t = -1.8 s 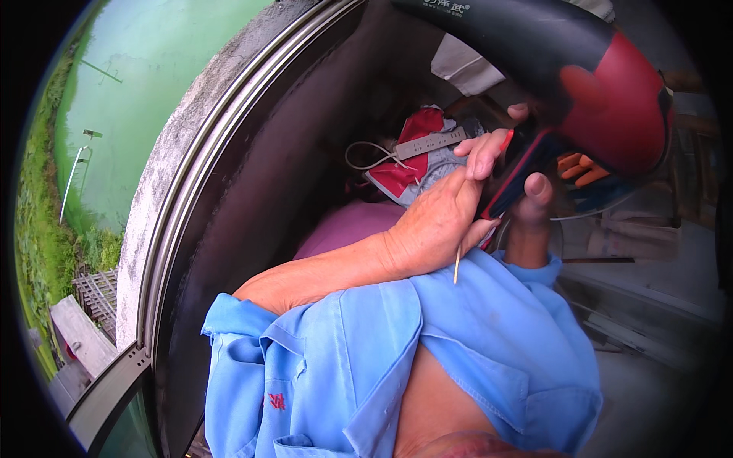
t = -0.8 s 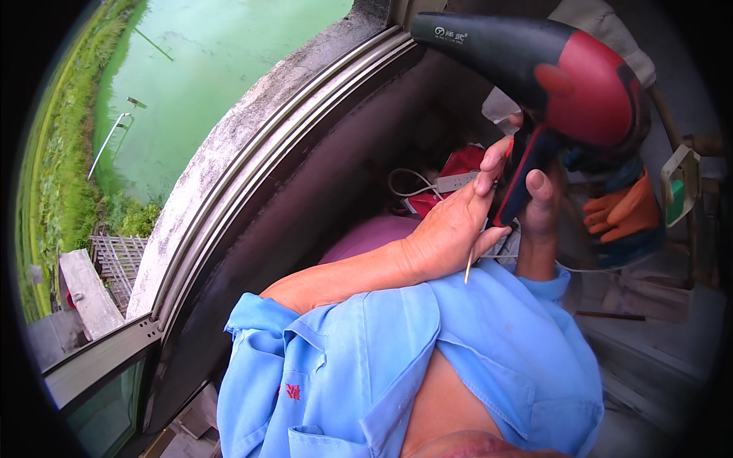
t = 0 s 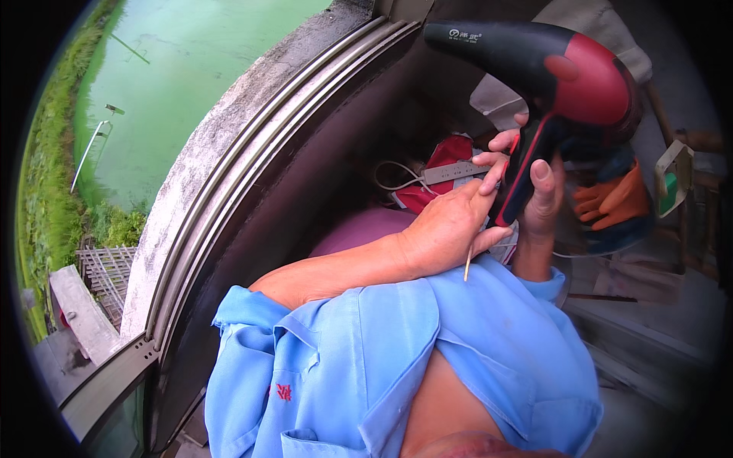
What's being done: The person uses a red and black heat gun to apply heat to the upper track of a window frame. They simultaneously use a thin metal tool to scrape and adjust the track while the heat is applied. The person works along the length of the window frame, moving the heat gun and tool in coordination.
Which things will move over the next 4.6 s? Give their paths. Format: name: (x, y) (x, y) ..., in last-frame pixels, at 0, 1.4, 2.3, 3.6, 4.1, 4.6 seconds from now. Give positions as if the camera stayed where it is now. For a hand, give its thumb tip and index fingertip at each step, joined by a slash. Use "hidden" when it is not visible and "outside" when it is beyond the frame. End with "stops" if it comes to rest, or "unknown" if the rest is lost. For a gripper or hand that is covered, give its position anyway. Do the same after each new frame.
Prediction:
red and black heat gun (hair dryer): (552, 87) (531, 64) (540, 90) (540, 90) (542, 63) (562, 23)
thin scraping stick: (468, 259) (301, 30) (347, 51) (306, 80) (319, 54) (349, 5)
left hand: (501, 237)/(496, 197) (332, 21)/(332, 29) (356, 30)/(356, 31) (326, 54)/(337, 48) (346, 43)/(351, 38) (374, 10)/(374, 10)
right hand: (543, 159)/(517, 115) (530, 120)/(506, 86) (540, 147)/(513, 102) (544, 149)/(515, 114) (551, 101)/(515, 78) (584, 86)/(539, 60)

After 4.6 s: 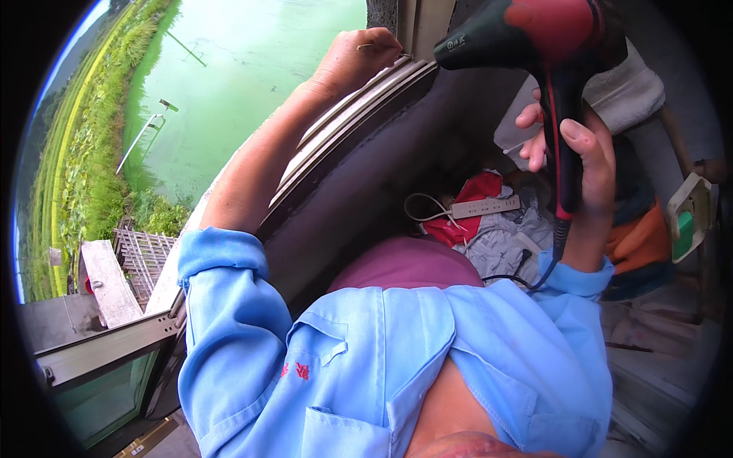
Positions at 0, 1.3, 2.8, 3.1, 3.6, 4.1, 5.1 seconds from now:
red and black heat gun (hair dryer): (552, 55) (548, 73) (533, 57) (539, 72) (534, 75) (521, 32) (488, 0)
thin scraping stick: (372, 46) (374, 44) (411, 51) (406, 107) (406, 105) (361, 57) (354, 133)
left hand: (394, 52)/(396, 50) (386, 49)/(385, 48) (418, 64)/(416, 65) (382, 94)/(388, 94) (380, 105)/(372, 105) (372, 80)/(375, 75) (371, 116)/(367, 100)
right hand: (574, 122)/(535, 97) (554, 164)/(526, 126) (556, 158)/(524, 130) (561, 179)/(527, 141) (552, 177)/(520, 138) (552, 125)/(517, 98) (532, 80)/(504, 63)

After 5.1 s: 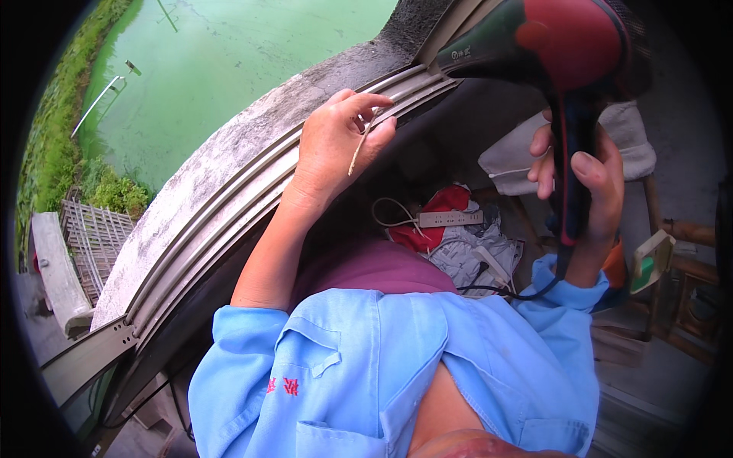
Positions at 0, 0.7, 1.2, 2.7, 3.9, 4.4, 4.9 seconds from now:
red and black heat gun (hair dryer): (566, 66) (552, 69) (562, 86) (557, 65) (533, 57) (541, 61) (528, 62)
thin scraping stick: (364, 137) (318, 131) (378, 122) (406, 103) (399, 98) (349, 108) (365, 109)
left hand: (388, 123)/(386, 104) (298, 144)/(311, 137) (371, 147)/(375, 135) (392, 127)/(399, 116) (385, 115)/(391, 109) (331, 119)/(337, 118) (347, 120)/(352, 121)
right hand: (584, 155)/(549, 119) (578, 157)/(534, 112) (580, 171)/(537, 123) (583, 136)/(547, 109) (562, 132)/(532, 104) (572, 133)/(539, 108) (560, 126)/(527, 102)

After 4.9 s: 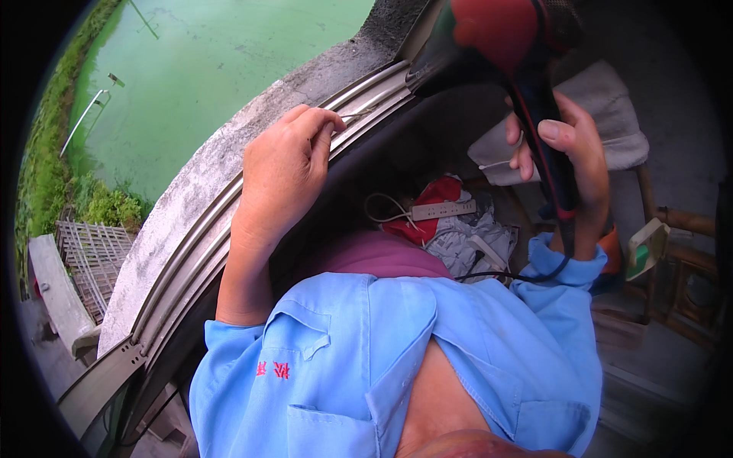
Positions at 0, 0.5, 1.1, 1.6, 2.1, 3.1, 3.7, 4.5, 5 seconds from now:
red and black heat gun (hair dryer): (513, 57) (538, 66) (529, 69) (498, 63) (519, 59) (504, 37) (504, 41) (512, 55) (514, 60)
thin scraping stick: (347, 116) (303, 142) (306, 165) (333, 144) (343, 138) (343, 39) (341, 25) (349, 34) (366, 57)
left hand: (330, 128)/(335, 129) (276, 155)/(282, 156) (291, 198)/(301, 189) (319, 177)/(331, 167) (330, 165)/(342, 157) (329, 37)/(332, 40) (328, 25)/(332, 33) (334, 39)/(338, 41) (346, 62)/(351, 64)
right hand: (548, 125)/(514, 98) (570, 143)/(530, 112) (561, 153)/(519, 117) (539, 145)/(498, 114) (542, 137)/(513, 107) (528, 113)/(499, 84) (528, 117)/(501, 87) (531, 131)/(503, 101) (533, 133)/(506, 108)

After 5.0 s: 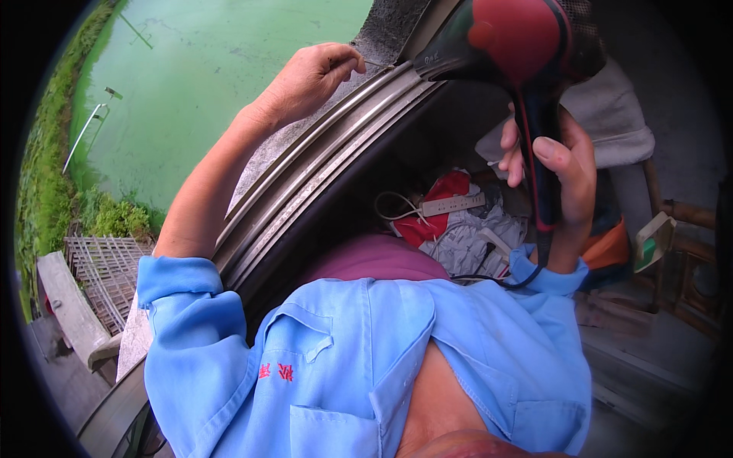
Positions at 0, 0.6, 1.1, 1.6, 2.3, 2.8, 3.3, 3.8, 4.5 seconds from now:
red and black heat gun (hair dryer): (522, 64) (553, 81) (557, 77) (575, 94) (535, 71) (450, 67) (451, 55) (470, 35) (503, 61)
thin scraping stick: (369, 61) (382, 110) (416, 91) (399, 106) (402, 106) (358, 145) (361, 148) (406, 96) hidden
left hand: (349, 67)/(355, 68) (354, 135)/(366, 128) (404, 132)/(401, 124) (383, 152)/(384, 138) (394, 152)/(396, 143) (355, 184)/(363, 173) (369, 176)/(372, 173) (400, 109)/(399, 109) (395, 140)/(394, 135)
right hand: (543, 141)/(515, 112) (570, 159)/(538, 129) (571, 159)/(540, 129) (585, 180)/(556, 148) (551, 146)/(527, 121) (495, 133)/(480, 116) (498, 114)/(488, 104) (519, 102)/(488, 72) (546, 138)/(520, 106)

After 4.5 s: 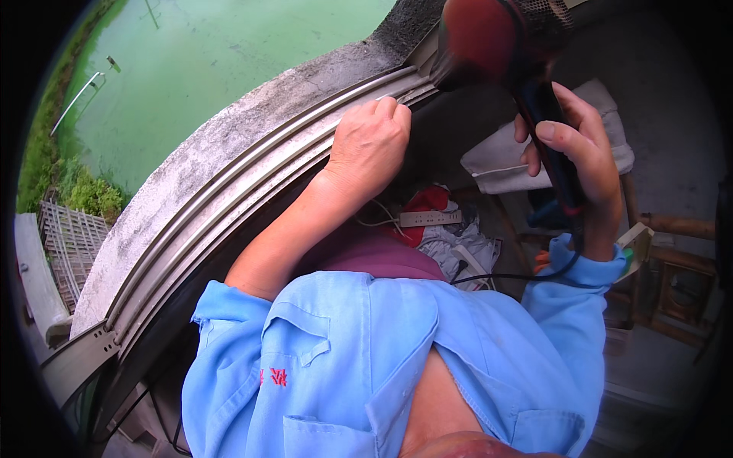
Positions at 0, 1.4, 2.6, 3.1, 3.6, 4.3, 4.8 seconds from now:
red and black heat gun (hair dryer): (513, 63) (557, 89) (532, 79) (560, 94) (554, 85) (553, 71) (557, 72)
thin scraping stick: hidden (401, 111) (370, 132) (339, 121) (394, 109) (412, 129) (397, 125)
left hand: (396, 131)/(396, 127) (405, 91)/(389, 94) (364, 102)/(355, 107) (358, 101)/(338, 107) (389, 95)/(372, 102) (415, 94)/(400, 95) (393, 107)/(384, 109)
right hand: (545, 129)/(521, 105) (583, 165)/(551, 131) (559, 146)/(525, 111) (578, 158)/(549, 119) (578, 157)/(544, 121) (578, 152)/(542, 114) (581, 152)/(546, 111)

